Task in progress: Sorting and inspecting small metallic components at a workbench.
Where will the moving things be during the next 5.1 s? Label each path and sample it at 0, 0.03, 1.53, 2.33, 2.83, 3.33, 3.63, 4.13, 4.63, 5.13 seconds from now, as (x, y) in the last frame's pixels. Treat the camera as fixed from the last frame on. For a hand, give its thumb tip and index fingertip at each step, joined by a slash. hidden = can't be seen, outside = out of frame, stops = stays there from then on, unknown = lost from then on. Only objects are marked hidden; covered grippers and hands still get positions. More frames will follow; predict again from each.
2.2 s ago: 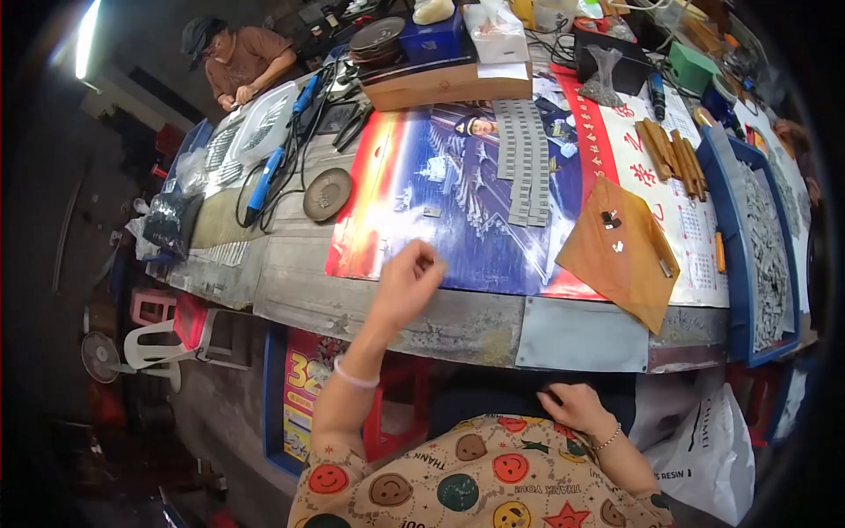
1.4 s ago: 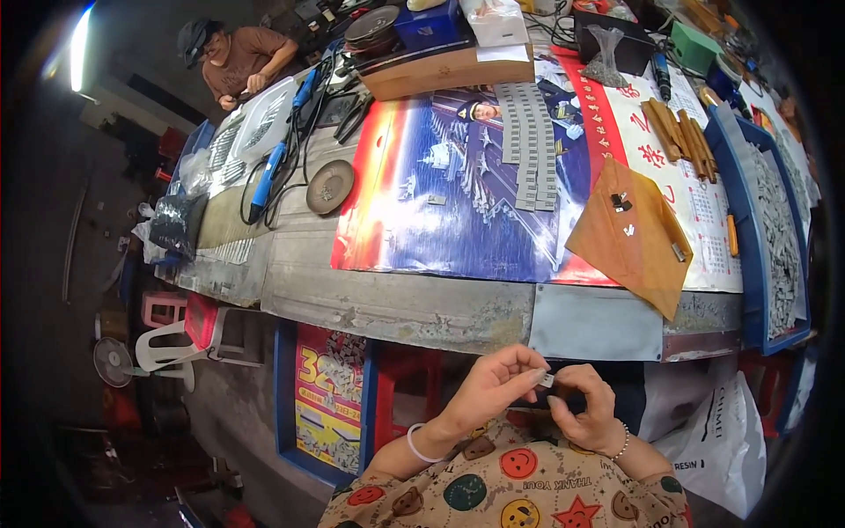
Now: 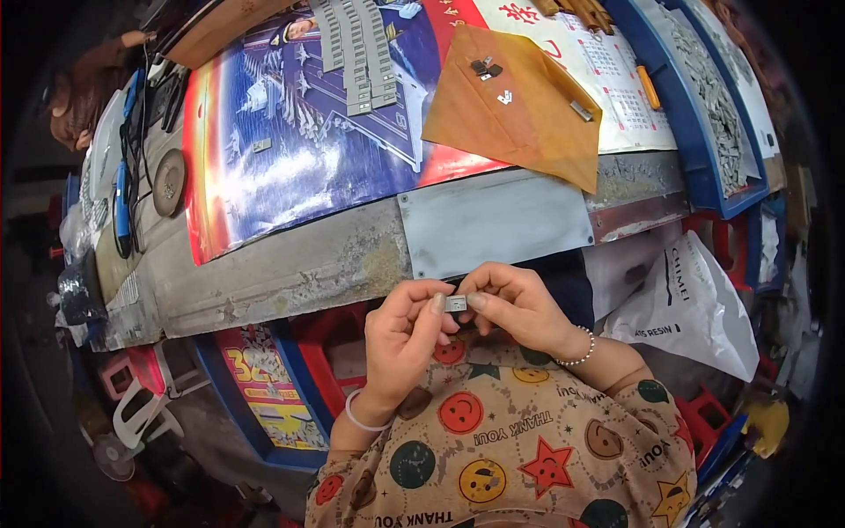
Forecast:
left hand: (439, 299)/(447, 289) (439, 299)/(446, 289) (432, 300)/(430, 282) (451, 288)/(444, 267) (446, 304)/(448, 283) (443, 301)/(449, 283) (441, 301)/(447, 285) (441, 303)/(447, 286) (437, 302)/(447, 283) (460, 300)/(470, 278)
right hand: (473, 296)/(462, 297) (472, 298)/(461, 298) (469, 300)/(461, 288) (445, 294)/(437, 273) (489, 298)/(484, 284) (538, 113)/(533, 101) (510, 104)/(502, 97) (521, 99)/(518, 91) (507, 104)/(499, 95) (532, 110)/(527, 96)

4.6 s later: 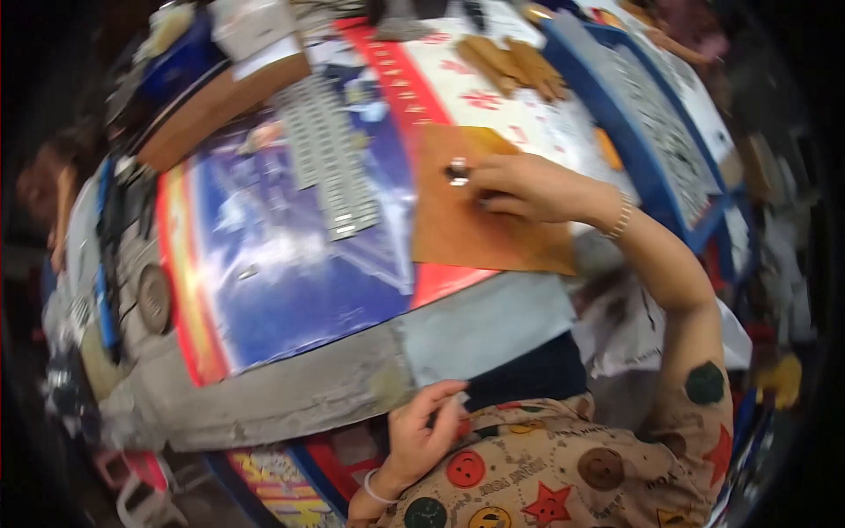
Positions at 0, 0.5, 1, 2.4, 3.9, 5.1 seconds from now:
small grey rectangular component: (461, 397) (478, 394) hidden (488, 401) (478, 387) (475, 378)
tiny shiny metal clip: hidden hidden hidden (492, 392) (494, 367) hidden
left hand: (451, 403)/(456, 385) (472, 399)/(477, 379) (490, 407)/(494, 391) (479, 397)/(481, 393) (473, 389)/(474, 373) (472, 381)/(475, 366)
right hand: (490, 209)/(481, 201) (514, 212)/(509, 200) (516, 202)/(510, 191) (512, 398)/(507, 396) (500, 365)/(505, 359) (498, 360)/(507, 356)

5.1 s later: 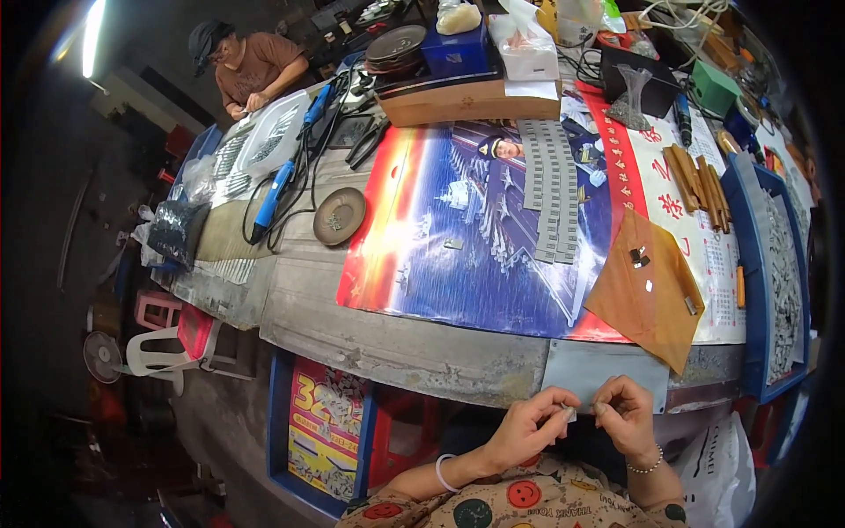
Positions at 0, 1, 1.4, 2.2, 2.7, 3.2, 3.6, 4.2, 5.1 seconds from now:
small grey rectangular component: (570, 413) (570, 413) (567, 419) (545, 404) (553, 403) (550, 396) (554, 395) (556, 401) (558, 402)
tiny shiny metal clip: hidden (596, 407) hidden hidden (568, 405) hidden hidden hidden (567, 401)
left hand: (568, 414)/(575, 403) (566, 416)/(575, 402) (560, 423)/(570, 406) (535, 408)/(544, 393) (543, 408)/(551, 395) (543, 404)/(550, 393) (547, 404)/(551, 392) (552, 409)/(552, 396) (555, 411)/(557, 396)
right hand: (595, 406)/(602, 407) (598, 406)/(604, 406) (601, 405)/(607, 407) (585, 408)/(585, 408) (574, 410)/(577, 409) (565, 402)/(570, 399) (566, 404)/(573, 399) (564, 404)/(574, 397) (571, 405)/(576, 399)

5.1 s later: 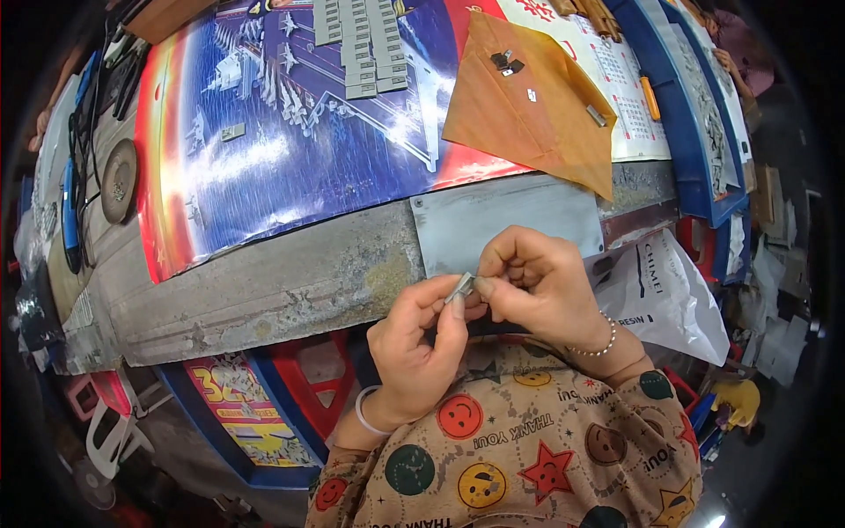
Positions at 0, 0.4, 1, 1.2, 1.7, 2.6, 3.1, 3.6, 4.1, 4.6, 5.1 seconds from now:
small grey rectangular component: (461, 286) (480, 295) (483, 310) (481, 301) (463, 270) (470, 285) (476, 293) stops
left hand: (461, 299)/(455, 277) (466, 302)/(468, 288) (469, 300)/(468, 300) (464, 297)/(466, 288) (456, 289)/(454, 259) (465, 303)/(463, 272) (472, 303)/(468, 276) (460, 305)/(468, 283) (464, 307)/(469, 287) (458, 307)/(456, 277) (455, 306)/(439, 249)
right hand: (482, 284)/(485, 274) (485, 278)/(485, 274) (484, 286)/(487, 282) (495, 286)/(503, 279) (483, 269)/(489, 267) (488, 277)/(481, 258) (485, 277)/(484, 269) (492, 286)/(477, 271) (488, 286)/(475, 279) (501, 299)/(487, 279) (494, 305)/(480, 277)

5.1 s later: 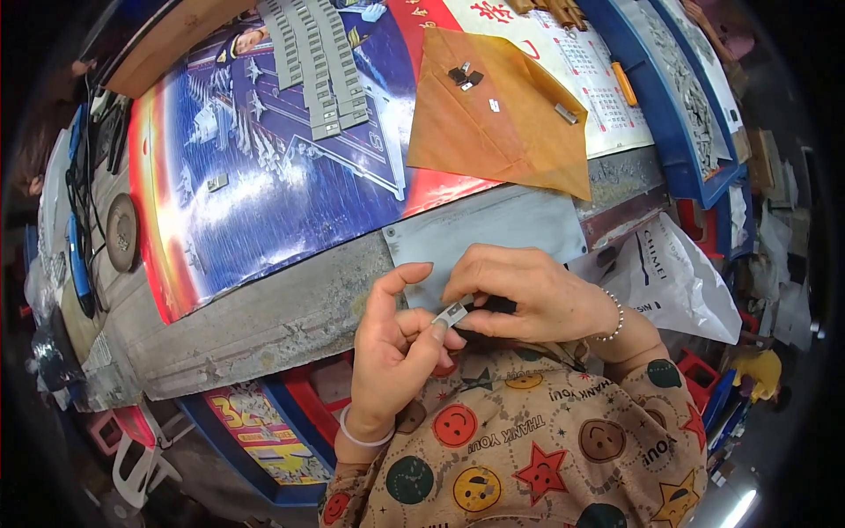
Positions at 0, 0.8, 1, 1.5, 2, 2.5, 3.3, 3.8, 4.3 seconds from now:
small grey rectangular component: (450, 315) (413, 283) (395, 273) (327, 160) (309, 187) (308, 181) (294, 92) stops
tiny shiny metal clip: (456, 312) (419, 279) (403, 269) (355, 221) (318, 183) (316, 179) hidden hidden hidden
left hand: (437, 325)/(417, 271) (396, 288)/(375, 233) (380, 278)/(355, 227) (345, 283)/(323, 244) (277, 256)/(270, 232) (307, 189)/(298, 175) (284, 107)/(280, 99) (282, 99)/(280, 88) (195, 195)/(190, 183)
right hand: (473, 321)/(454, 296) (439, 295)/(430, 267) (419, 283)/(417, 255) (350, 170)/(351, 147) (328, 190)/(328, 171) (482, 245)/(478, 223) (516, 244)/(514, 230) (516, 243)/(514, 229) (509, 280)/(513, 280)

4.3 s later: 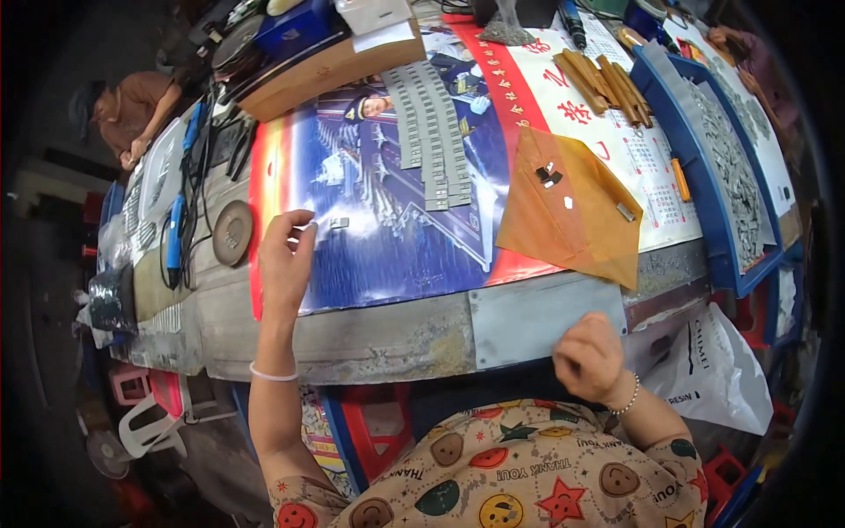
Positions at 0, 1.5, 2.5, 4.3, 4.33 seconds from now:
small grey rectangular component: (339, 222) (413, 329) (514, 426) (487, 430) (488, 430)
left hand: (314, 228)/(311, 216) (408, 327)/(403, 310) (504, 424)/(505, 411) unknown
right hand: (558, 349)/(560, 349) (505, 376)/(504, 363) (515, 424)/(513, 426) (499, 428)/(502, 435) (499, 429)/(501, 435)

